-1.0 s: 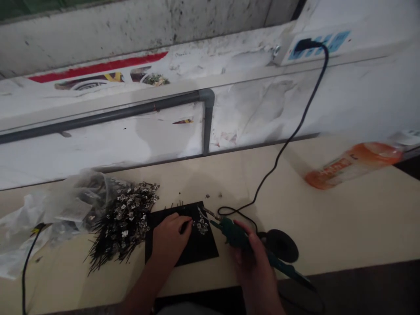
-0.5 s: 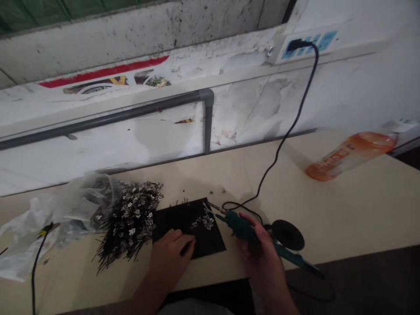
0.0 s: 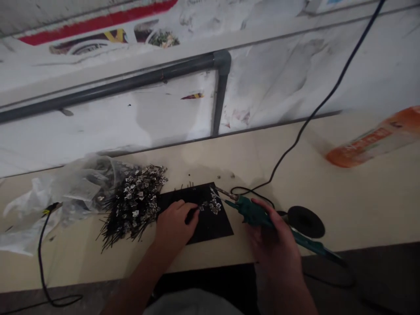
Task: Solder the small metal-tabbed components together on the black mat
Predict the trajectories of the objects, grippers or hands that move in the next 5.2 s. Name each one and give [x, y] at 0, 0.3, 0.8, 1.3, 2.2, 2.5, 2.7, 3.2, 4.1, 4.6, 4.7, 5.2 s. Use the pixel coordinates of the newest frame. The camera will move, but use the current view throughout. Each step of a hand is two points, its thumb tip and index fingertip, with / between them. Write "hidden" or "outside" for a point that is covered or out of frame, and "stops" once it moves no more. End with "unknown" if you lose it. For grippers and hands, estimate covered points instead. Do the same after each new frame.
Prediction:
left hand: [194, 210]/[195, 206] [194, 211]/[194, 210] [198, 211]/[196, 213] [194, 210]/[197, 201] [194, 208]/[195, 204] [192, 207]/[194, 207] [192, 205]/[192, 207] [187, 202]/[189, 203] [192, 204]/[196, 202] [182, 230]/[188, 225] [185, 230]/[189, 224] [182, 222]/[183, 218]

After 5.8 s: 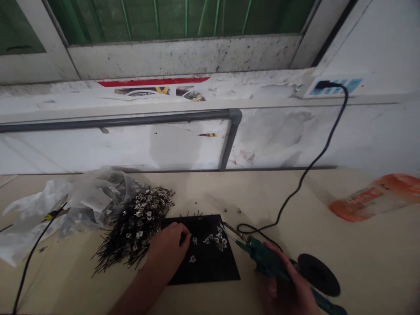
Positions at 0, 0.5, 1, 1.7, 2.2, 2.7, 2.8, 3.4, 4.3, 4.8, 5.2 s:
green soldering gun: [281, 267] [282, 268] [285, 270] [284, 271] [285, 274] [285, 273] [285, 273] [287, 273] [280, 267] [278, 273] [277, 277]
short black wire: hidden hidden hidden hidden hidden [180, 284] [180, 293] [173, 295] [172, 286] hidden hidden
left hand: [186, 235]/[187, 237] [168, 254]/[171, 258] [166, 276]/[169, 277] [171, 262]/[173, 264] [151, 288]/[156, 288] [169, 278]/[171, 283] [164, 297]/[166, 304] [153, 309]/[159, 314] [160, 292]/[165, 293] [160, 295]/[172, 274] [166, 287]/[176, 283]

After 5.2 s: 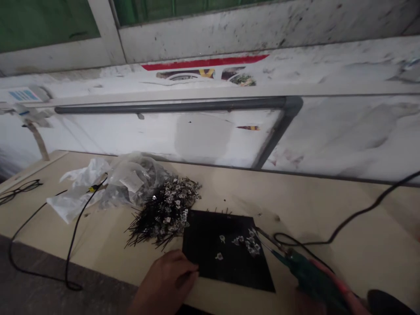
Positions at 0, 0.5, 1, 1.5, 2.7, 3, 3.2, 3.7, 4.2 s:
green soldering gun: [332, 302] [330, 309] [323, 314] outside outside outside outside outside hidden
left hand: [190, 273]/[200, 272] [195, 270]/[200, 274] [202, 258]/[204, 266] [205, 256]/[205, 265] stops

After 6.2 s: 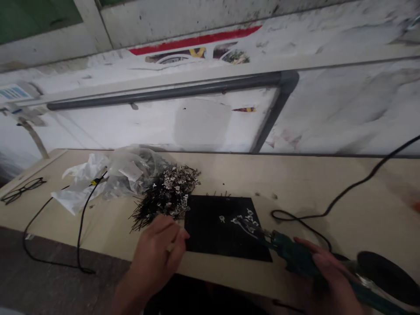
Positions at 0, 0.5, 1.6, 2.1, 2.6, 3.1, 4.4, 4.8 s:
green soldering gun: [314, 264] [324, 266] [329, 267] [328, 267] [326, 278] [316, 292] stops
small silver metal tab: [222, 219] [222, 219] [228, 233] [223, 232] stops
left hand: [178, 227]/[184, 238] [195, 223]/[198, 227] [223, 230]/[224, 232] [206, 231]/[206, 233] [203, 234]/[204, 237] [204, 234]/[206, 238] [208, 231]/[208, 235] [208, 231]/[208, 235]
right hand: [313, 252]/[295, 241] [309, 250]/[297, 242] [321, 250]/[304, 242] [318, 247]/[304, 242] [310, 254]/[296, 241] [284, 264]/[280, 258] [281, 263]/[281, 257] [280, 262]/[281, 256]

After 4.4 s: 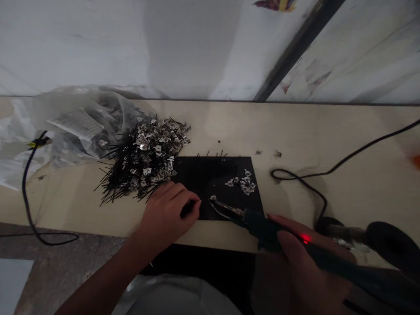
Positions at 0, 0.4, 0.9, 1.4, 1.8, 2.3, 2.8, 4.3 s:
green soldering gun: [307, 251] [308, 251] [311, 248] [316, 240] [320, 233] [319, 231] [338, 225] [331, 223]
small silver metal tab: [230, 184] [230, 184] [230, 184] hidden hidden hidden [232, 183] [217, 200]
left hand: [194, 199]/[194, 203] [195, 199]/[195, 203] [194, 199]/[194, 203] [193, 199]/[195, 203] [191, 202]/[194, 204] [150, 202]/[153, 201] [225, 186]/[227, 180] [196, 185]/[197, 186]

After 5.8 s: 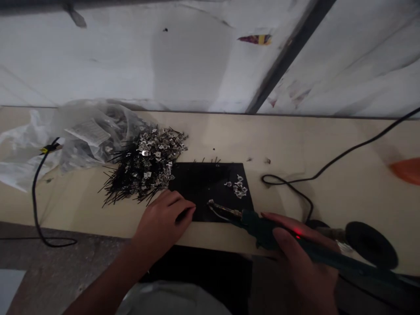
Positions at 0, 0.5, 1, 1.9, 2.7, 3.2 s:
green soldering gun: [299, 243] [297, 244] [297, 245] [297, 245] [306, 243] [305, 234]
right hand: [271, 223]/[265, 217] [268, 222]/[265, 216] [268, 223]/[265, 216] [267, 223]/[266, 217] [287, 225]/[281, 216] [284, 214]/[277, 210]

